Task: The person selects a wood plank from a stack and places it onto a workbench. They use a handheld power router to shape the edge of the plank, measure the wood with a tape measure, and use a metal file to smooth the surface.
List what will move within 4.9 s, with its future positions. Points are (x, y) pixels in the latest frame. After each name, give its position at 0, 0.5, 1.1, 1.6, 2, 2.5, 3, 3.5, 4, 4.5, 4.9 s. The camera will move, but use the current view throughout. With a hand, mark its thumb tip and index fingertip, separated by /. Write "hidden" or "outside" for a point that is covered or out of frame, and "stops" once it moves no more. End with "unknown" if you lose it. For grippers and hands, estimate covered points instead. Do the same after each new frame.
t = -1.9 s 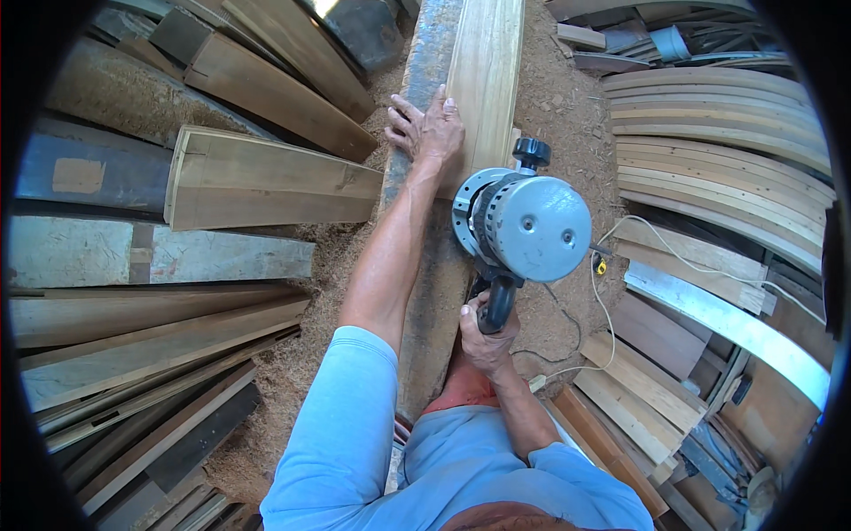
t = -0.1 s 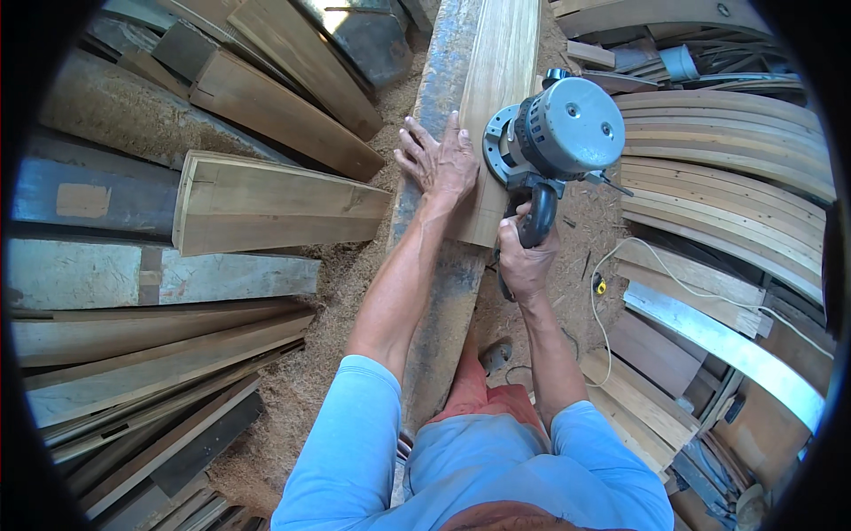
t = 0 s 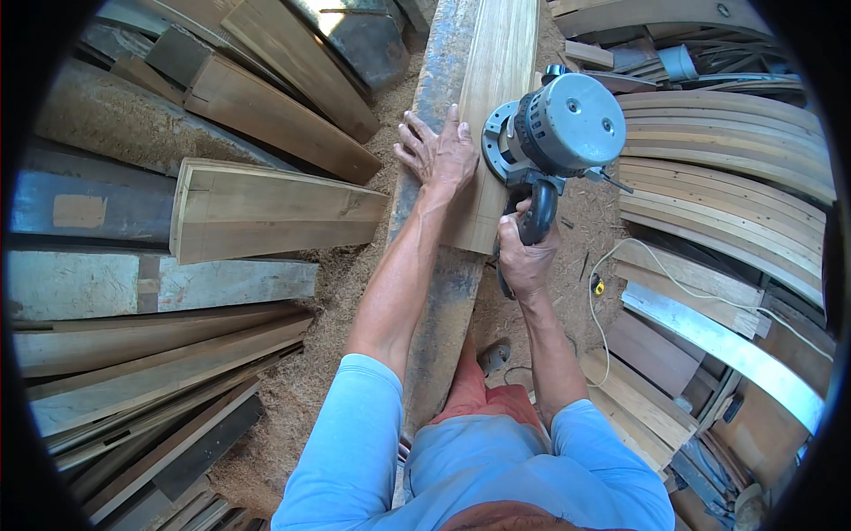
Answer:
handheld power router: (556, 135) (562, 87) (560, 36) outside outside outside outside (613, 188) (586, 263) (585, 242) (587, 246)
light wooden plank: (497, 82) (497, 82) (497, 82) (497, 82) (497, 82) (497, 82) (497, 82) (476, 82) (478, 74) (467, 72) (468, 91)
left hand: (463, 129)/(452, 109) (469, 101)/(458, 85) (470, 83)/(456, 71) (469, 87)/(455, 76) (467, 92)/(454, 80) (465, 96)/(454, 83) (452, 96)/(441, 85) (448, 92)/(431, 80) (493, 121)/(472, 57) (471, 113)/(451, 61) (434, 106)/(441, 84)
right hand: (508, 219)/(519, 206) (520, 166)/(530, 155) (529, 102)/(538, 93) (535, 52)/(542, 46) (537, 20)/(543, 16) outside outside (614, 194)/(613, 202) (588, 267)/(589, 275) (590, 251)/(592, 261) (592, 255)/(594, 264)

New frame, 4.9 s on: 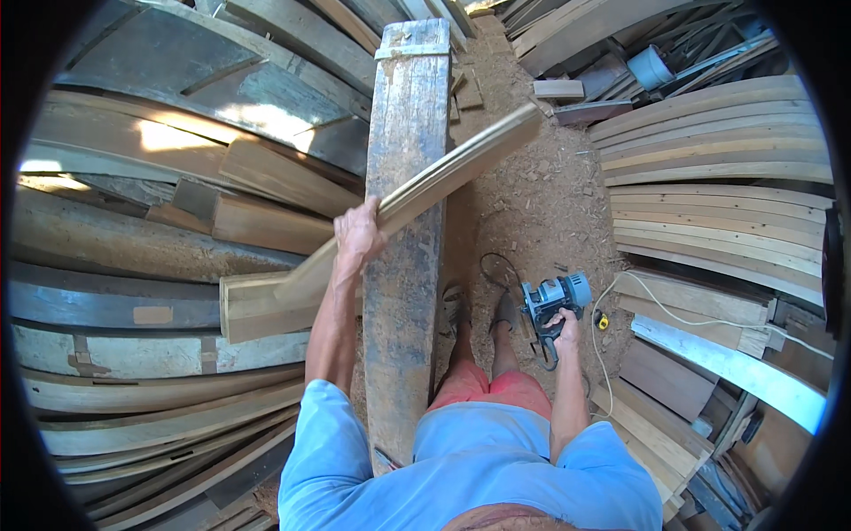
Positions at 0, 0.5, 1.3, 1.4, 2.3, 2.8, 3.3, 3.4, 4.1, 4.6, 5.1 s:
handheld power router: (556, 300) (565, 313) (568, 300) (570, 299) (559, 297) (549, 285) (546, 275) (546, 274) (510, 312) (467, 344) (463, 349)
light wooden plank: (406, 202) (415, 222) (400, 230) (401, 226) (389, 214) (430, 179) (428, 173) (431, 174) (421, 232) (397, 259) (397, 259)
left hand: (376, 227)/(380, 206) (371, 213)/(383, 197) (366, 222)/(353, 193) (367, 218)/(328, 215) (414, 266)/(372, 231) (444, 246)/(411, 203) (448, 214)/(413, 176) (448, 209)/(411, 175) (414, 262)/(396, 244) (419, 260)/(401, 239) (409, 262)/(403, 242)
right hand: (562, 308)/(564, 315) (570, 321)/(573, 328) (576, 306)/(578, 314) (577, 306)/(578, 313) (562, 305)/(564, 309) (553, 297)/(555, 298) (546, 305)/(549, 298) (545, 308)/(549, 299) (503, 380)/(511, 362) (437, 406)/(448, 394) (427, 400)/(435, 396)

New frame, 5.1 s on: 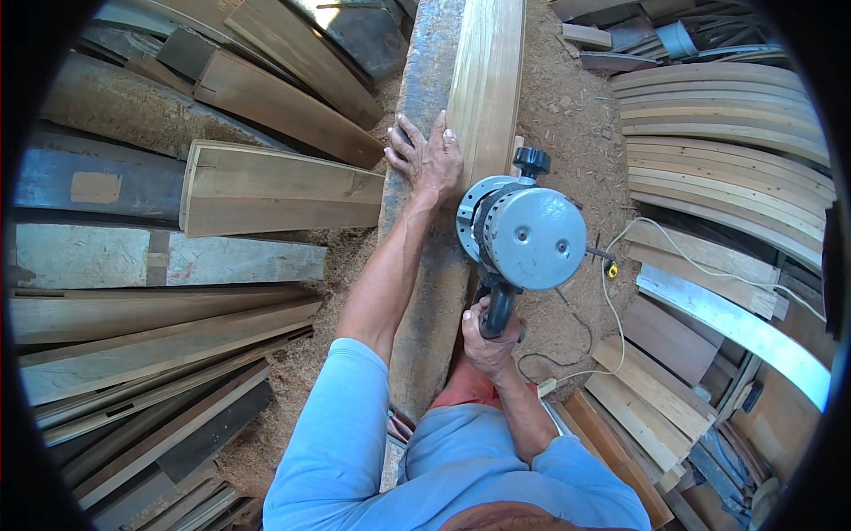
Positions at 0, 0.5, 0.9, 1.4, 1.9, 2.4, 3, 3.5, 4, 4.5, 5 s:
handheld power router: (523, 239) (526, 224) (530, 212) (531, 199) (535, 179) (536, 158) (537, 136) (538, 113) (539, 95) (542, 72) (544, 56)
right hand: (468, 313)/(480, 307) (472, 302)/(483, 293) (474, 295)/(487, 283) (478, 282)/(491, 269) (484, 266)/(495, 253) (487, 247)/(500, 233) (493, 224)/(504, 213) (495, 204)/(505, 192) (499, 182)/(510, 170) (503, 157)/(514, 147) (506, 137)/(515, 127)

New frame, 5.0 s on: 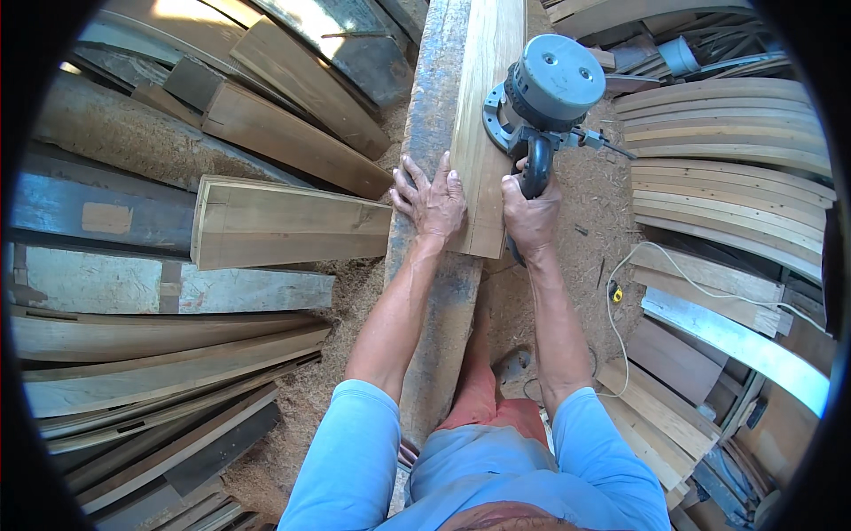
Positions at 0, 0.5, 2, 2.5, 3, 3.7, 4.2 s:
handheld power router: (545, 96) (544, 79) (544, 39) (543, 24) (541, 11) outside outside
left hand: (452, 176)/(445, 156) (453, 178)/(445, 158) (462, 132)/(447, 117) (469, 136)/(446, 121) (471, 137)/(446, 123) unknown
right hand: (508, 180)/(517, 170) (511, 160)/(521, 149) (519, 106)/(525, 97) (519, 92)/(526, 84) (521, 70)/(527, 64) (522, 48)/(528, 43) (522, 34)/(527, 30)

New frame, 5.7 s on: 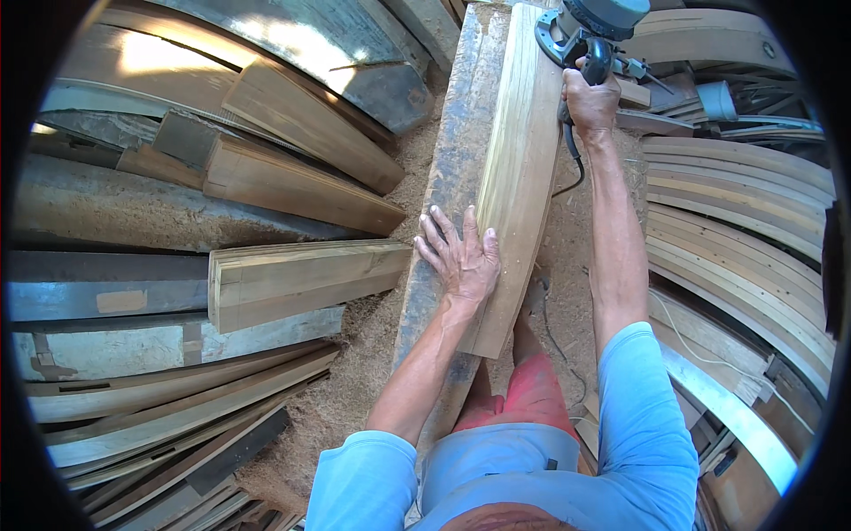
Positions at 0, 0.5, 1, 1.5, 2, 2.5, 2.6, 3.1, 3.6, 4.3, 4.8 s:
handheld power router: (593, 25) (593, 14) (591, 0) (625, 29) (619, 231) (583, 301) (580, 301) (570, 297) (566, 298) (558, 304) (587, 341)
light wooden plank: (519, 170) (519, 170) (519, 170) (519, 170) (519, 170) (505, 165) (499, 167) (483, 169) (478, 166) (513, 173) (509, 176)
left hand: (488, 235)/(465, 210) (488, 236)/(464, 212) (488, 238)/(466, 211) (476, 239)/(457, 214) (471, 237)/(451, 213) (519, 272)/(488, 218) (510, 279)/(486, 216) (478, 276)/(452, 205) (470, 274)/(449, 202) (522, 266)/(496, 210) (507, 245)/(471, 203)
right hand: (570, 72)/(575, 66) (571, 58)/(576, 52) (572, 39)/(575, 35) (620, 44)/(623, 45) (619, 233)/(618, 242) (584, 305)/(584, 314) (581, 307)/(582, 315) (574, 306)/(574, 312) (568, 306)/(568, 312) (560, 317)/(561, 320) (575, 383)/(583, 369)

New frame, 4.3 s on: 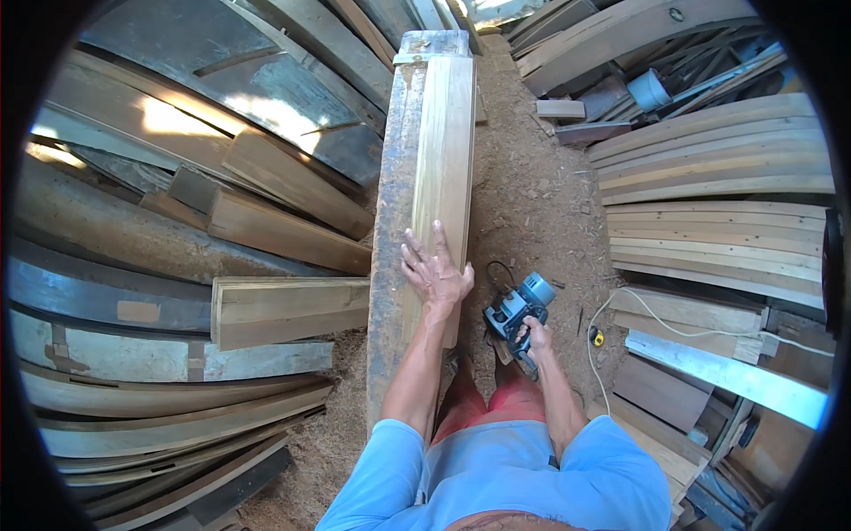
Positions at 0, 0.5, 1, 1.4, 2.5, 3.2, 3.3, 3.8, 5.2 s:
handheld power router: (520, 307) (534, 319) (513, 332) (512, 356) (530, 347) (475, 350) (469, 352) (475, 323) (469, 334)
light wooden plank: (444, 192) (441, 200) (439, 199) (444, 205) (442, 211) stops
left hand: (467, 268)/(433, 222) (452, 253)/(415, 223) (425, 270)/(401, 249) (458, 273)/(478, 258) (415, 277)/(400, 256) (416, 277)/(407, 254) stops
right hand: (524, 318)/(525, 321) (533, 361)/(540, 348) (503, 401)/(511, 383) (504, 416)/(510, 396) (517, 411)/(526, 391) (438, 415)/(451, 404) (436, 413)/(446, 405) (439, 389)/(448, 380) (436, 400)/(445, 391)

